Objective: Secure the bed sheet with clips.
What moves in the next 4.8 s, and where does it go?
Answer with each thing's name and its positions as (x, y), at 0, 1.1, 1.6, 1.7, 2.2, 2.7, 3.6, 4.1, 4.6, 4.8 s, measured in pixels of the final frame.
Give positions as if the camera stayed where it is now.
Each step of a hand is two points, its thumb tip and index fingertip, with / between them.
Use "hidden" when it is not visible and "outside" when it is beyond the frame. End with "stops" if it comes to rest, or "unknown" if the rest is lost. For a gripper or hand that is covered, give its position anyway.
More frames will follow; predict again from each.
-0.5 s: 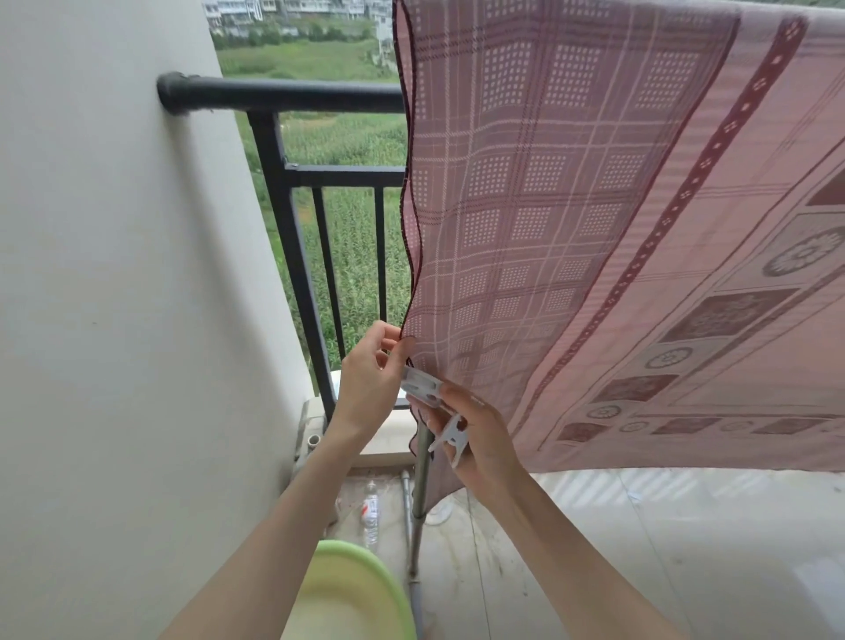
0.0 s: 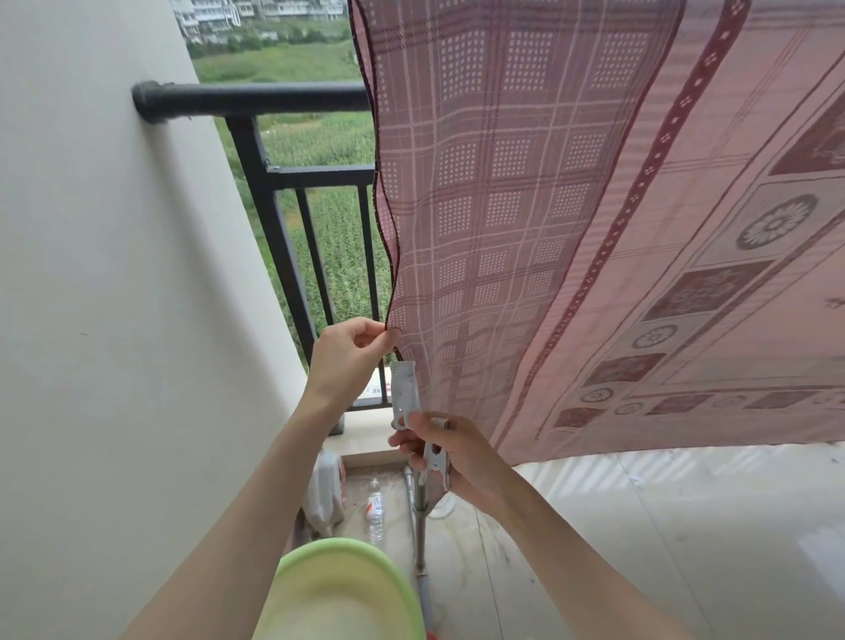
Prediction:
pink patterned bed sheet: (607, 231) (588, 245) (550, 282) (542, 294) (528, 334) (520, 341) (518, 349) (517, 353) (518, 358) (509, 358)
gray plastic clip: (404, 393) (398, 358) (388, 350) stops
gray plastic clip: (436, 462) (413, 427) (447, 469) (445, 463) (441, 459) (434, 478) (432, 483) (433, 514) (431, 510) (427, 499)
left hand: (403, 326)/(398, 333) (389, 324)/(390, 329) (373, 446)/(386, 431) (381, 454)/(393, 435) (412, 448)/(417, 443) (397, 456)/(401, 457) (417, 450)/(414, 447) (409, 448)/(407, 447) (414, 450)/(411, 454) (414, 451)/(409, 455)
right hand: (402, 419)/(392, 430) (391, 383)/(378, 385) (422, 468)/(428, 467) (422, 462)/(432, 453) (429, 455)/(432, 459) (423, 475)/(425, 480) (414, 484)/(420, 479) (429, 494)/(413, 495) (424, 509)/(417, 505) (420, 499)/(419, 489)

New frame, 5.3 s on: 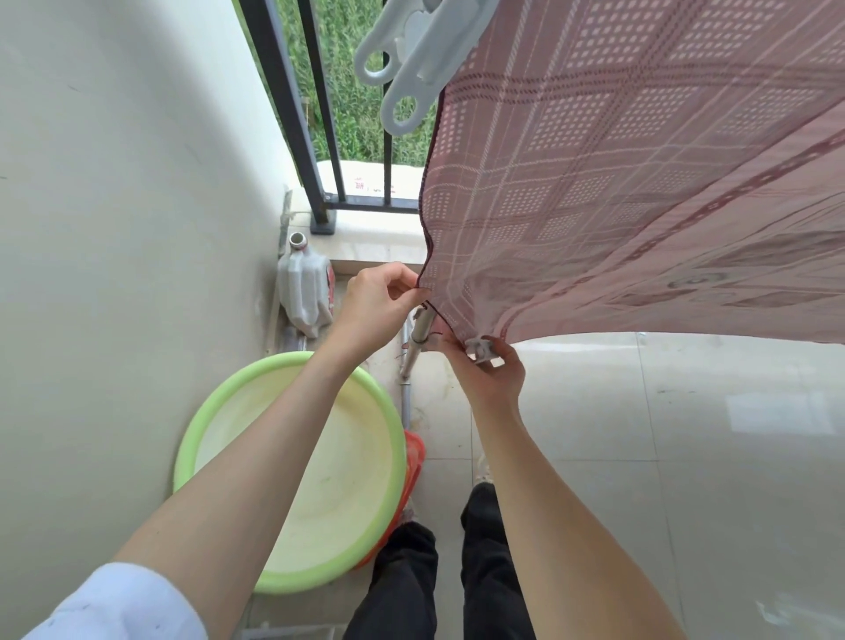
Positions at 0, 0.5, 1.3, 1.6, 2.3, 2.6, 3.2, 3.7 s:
pink patterned bed sheet: (627, 172) (621, 183) (623, 181) (625, 182) (632, 179) (681, 126) outside outside
gray plastic clip: (481, 350) (474, 429) (407, 338) (406, 331) (412, 310) (410, 309) (410, 309) hidden
left hand: (429, 291)/(425, 295) (424, 289)/(424, 290) (418, 280)/(423, 282) (416, 277)/(422, 277) (402, 287)/(407, 291) (429, 374)/(415, 328) outside unknown
right hand: (478, 336)/(482, 337) (465, 413)/(467, 411) (402, 351)/(394, 347) (406, 345)/(387, 349) (414, 315)/(396, 312) (525, 373)/(512, 366) outside unknown

